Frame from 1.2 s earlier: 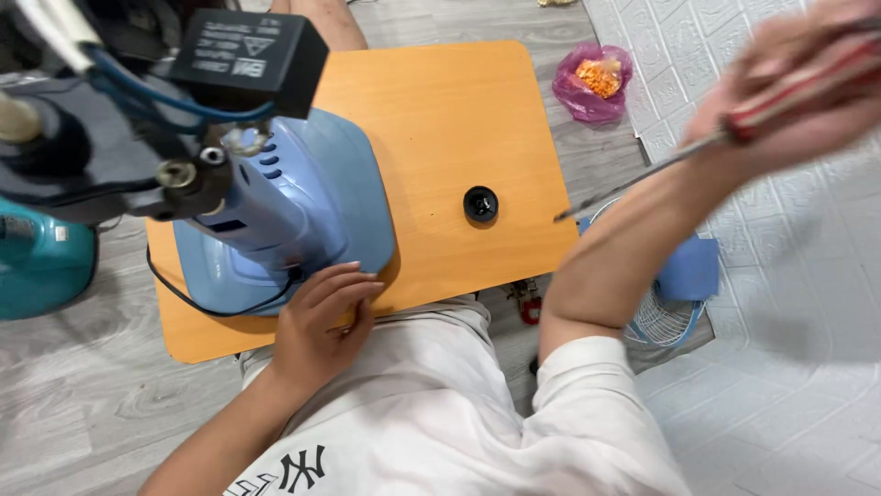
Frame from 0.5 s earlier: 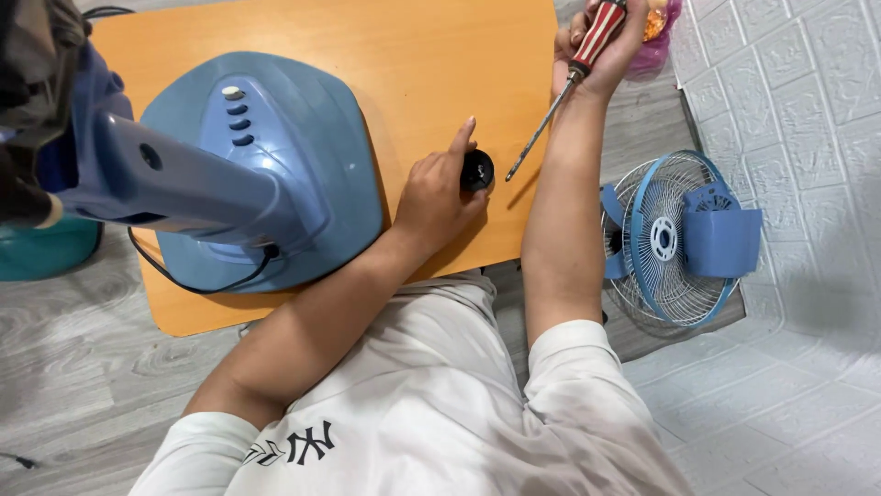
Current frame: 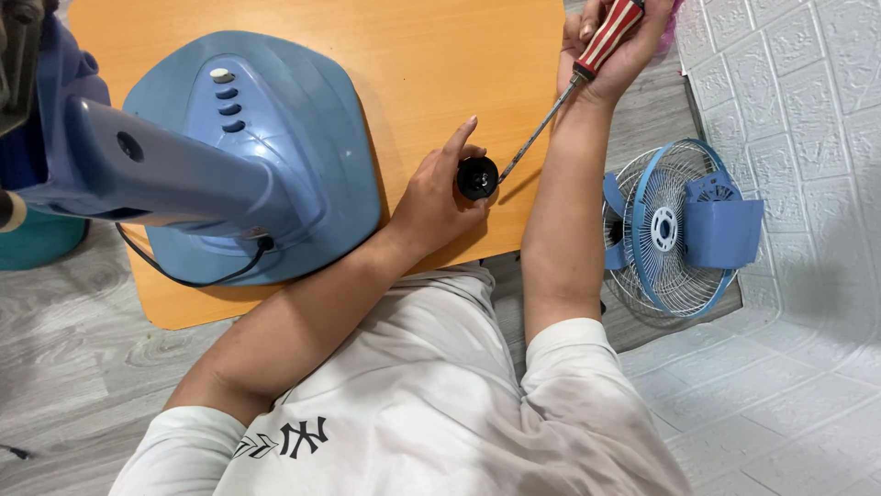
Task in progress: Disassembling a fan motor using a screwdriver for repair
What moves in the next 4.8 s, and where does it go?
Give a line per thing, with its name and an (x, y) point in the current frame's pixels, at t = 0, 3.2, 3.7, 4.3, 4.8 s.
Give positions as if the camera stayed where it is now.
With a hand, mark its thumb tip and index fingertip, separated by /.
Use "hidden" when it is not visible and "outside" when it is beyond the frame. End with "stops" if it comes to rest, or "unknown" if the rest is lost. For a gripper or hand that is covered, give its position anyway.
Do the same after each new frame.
left hand: (477, 201)/(472, 123) (464, 169)/(472, 155) (470, 175)/(477, 163) stops

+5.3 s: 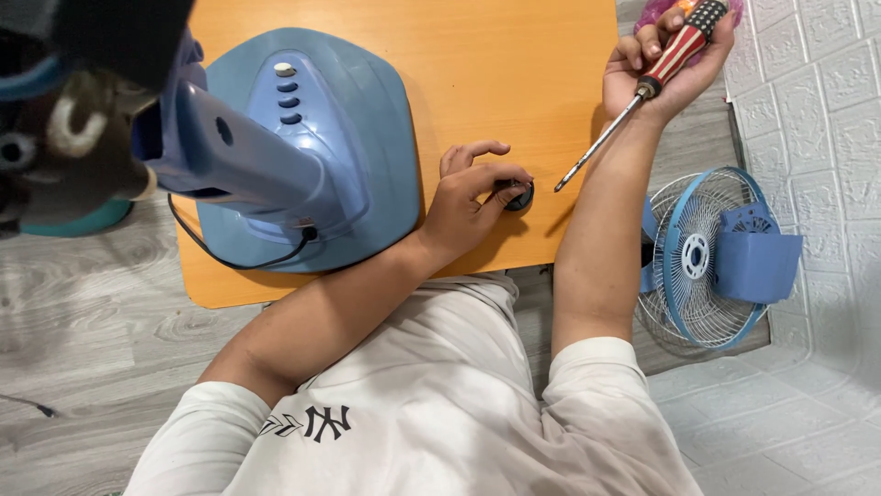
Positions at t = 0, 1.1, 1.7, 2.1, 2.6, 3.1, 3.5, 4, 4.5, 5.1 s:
left hand: (520, 192)/(525, 182) (521, 192)/(534, 179) (522, 187)/(532, 179) (518, 185)/(528, 174) (519, 187)/(532, 176) (521, 189)/(531, 178) (509, 189)/(528, 181) (508, 185)/(527, 174) (519, 180)/(528, 172) (491, 162)/(527, 164)

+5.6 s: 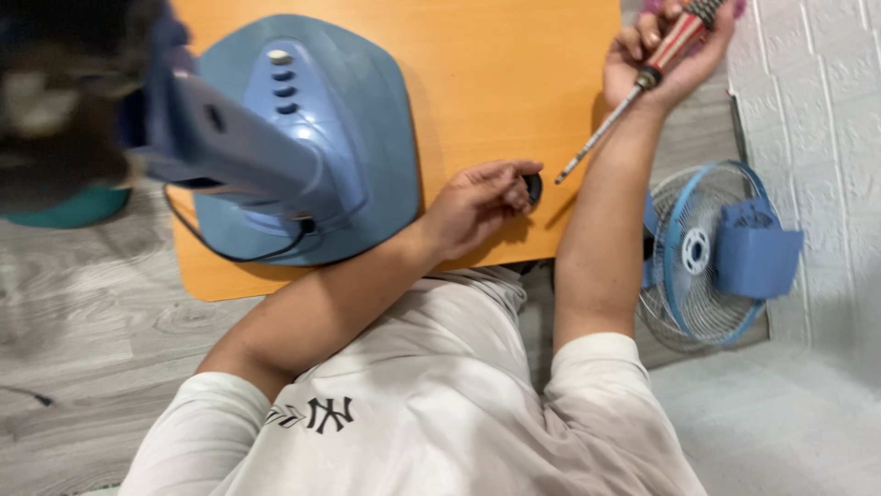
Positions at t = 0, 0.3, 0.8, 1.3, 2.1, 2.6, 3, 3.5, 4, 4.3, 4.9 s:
flag-pattern screwdriver: (644, 80) (657, 82) (666, 101) (527, 314) (518, 290) (518, 284) (509, 304) (517, 313) (488, 316) (496, 309) (667, 310)
small metal screw: hidden hidden (313, 275) (298, 264) (282, 272) (293, 260) (304, 266) (291, 313) (264, 300) (250, 309) (436, 161)
left hand: (508, 175)/(533, 168) (484, 192)/(498, 186) (301, 289)/(304, 275) (286, 284)/(286, 270) (270, 279)/(275, 265) (287, 271)/(283, 259) (296, 275)/(287, 265) (294, 319)/(275, 318) (280, 299)/(243, 312) (275, 322)/(235, 304) (296, 244)/(131, 131)
right hand: (729, 13)/outside (749, 9)/outside (795, 157)/(794, 89) (670, 411)/(707, 367) (665, 363)/(685, 307) (659, 358)/(684, 307) (640, 387)/(676, 349) (646, 366)/(672, 318) (551, 364)/(630, 316) (565, 359)/(632, 306) (733, 397)/(813, 370)

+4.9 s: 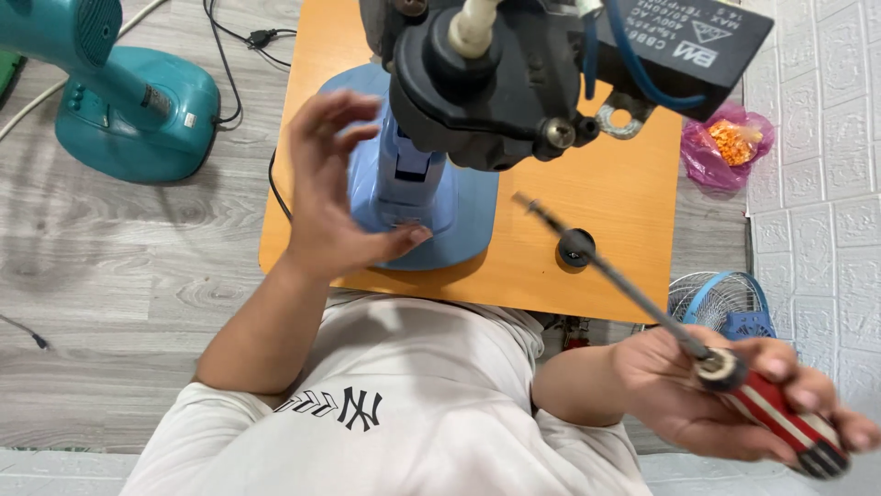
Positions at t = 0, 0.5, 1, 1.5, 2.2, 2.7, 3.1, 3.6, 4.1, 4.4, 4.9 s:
flag-pattern screwdriver: (716, 366) (736, 415) (698, 427) (679, 428) (703, 428) (717, 408) (698, 403) (722, 404) (715, 399) (725, 393) (723, 388)
blue fan body with exposed motor: (420, 138) (417, 156) (424, 157) (424, 155) (434, 146) (439, 140) (437, 134) (434, 133) (434, 131) stops
small metal screw: (522, 200) (585, 161) hidden hidden hidden hidden hidden hidden hidden hidden hidden
left hand: (422, 231)/(350, 104) (449, 216)/(415, 135) (457, 216)/(422, 143) (457, 215)/(419, 140) (467, 209)/(421, 131) (469, 205)/(420, 125) (473, 200)/(425, 123) stops
right hand: (774, 456)/(854, 435) outside outside outside (749, 493)/(775, 494) outside/(802, 473) outside/(775, 477) outside/(792, 468) (726, 486)/(811, 475) (738, 464)/(824, 463) (753, 433)/(831, 449)

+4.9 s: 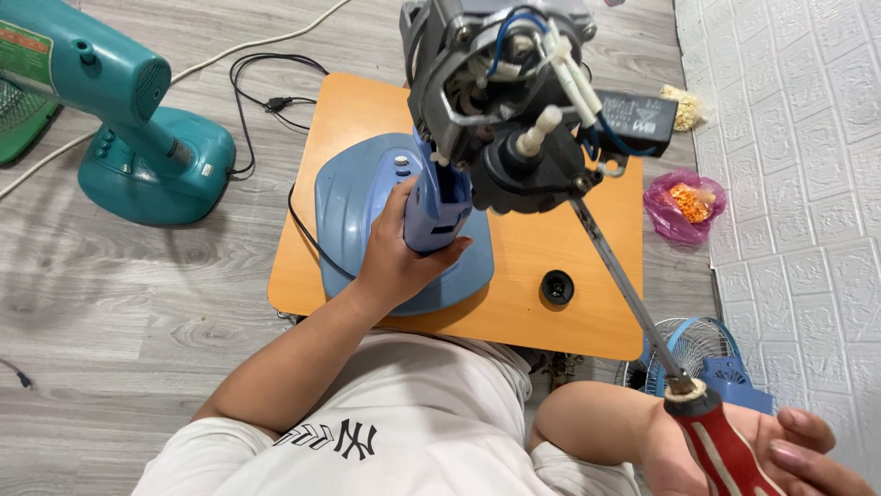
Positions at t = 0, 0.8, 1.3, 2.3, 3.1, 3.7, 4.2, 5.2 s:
flag-pattern screwdriver: (681, 387) (687, 385) (691, 393) (665, 479) (776, 341) (739, 367) (724, 355) (730, 343)
blue fan body with exposed motor: (443, 179) (433, 197) (443, 196) (436, 217) (458, 188) (452, 188) (454, 198) (479, 159)
left hand: (473, 241)/(436, 179) (459, 248)/(420, 182) (462, 253)/(423, 180) (440, 302)/(457, 278) (474, 256)/(459, 183) (402, 216)/(471, 144) (419, 246)/(459, 148) (478, 211)/(459, 98)
right hand: (709, 424)/(766, 426) (741, 430)/(788, 445) outside/(803, 474) outside (880, 475)/outside outside (805, 476)/outside (785, 443)/(845, 390)

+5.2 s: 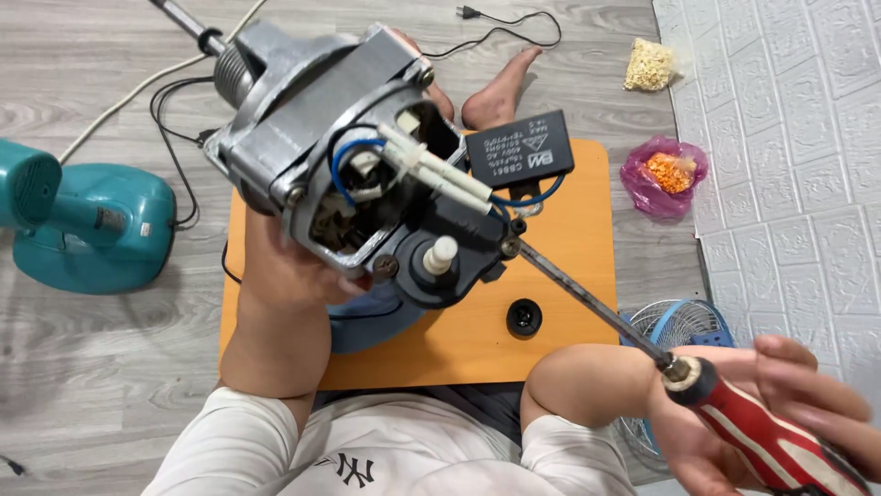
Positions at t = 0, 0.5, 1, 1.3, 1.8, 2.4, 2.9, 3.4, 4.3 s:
flag-pattern screwdriver: (684, 378) (673, 378) (668, 382) (674, 385) (668, 373) (663, 383) (667, 384) (668, 362) (740, 337)
blue fan body with exposed motor: (351, 220) (354, 229) (354, 230) (357, 228) (356, 225) (355, 221) (359, 221) (352, 221) (306, 206)
left hand: (359, 285)/(309, 147) (388, 288)/(317, 145) (398, 279)/(335, 150) (402, 274)/(346, 153) (403, 267)/(342, 147) (405, 263)/(341, 146) (410, 264)/(347, 146) (411, 280)/(316, 144) (356, 266)/(324, 215)
right hand: outside/(809, 447) outside/(847, 495) outside/(830, 494) outside/(827, 490) outside outside/(791, 461) outside/(799, 473) outside/(864, 492) (837, 467)/outside

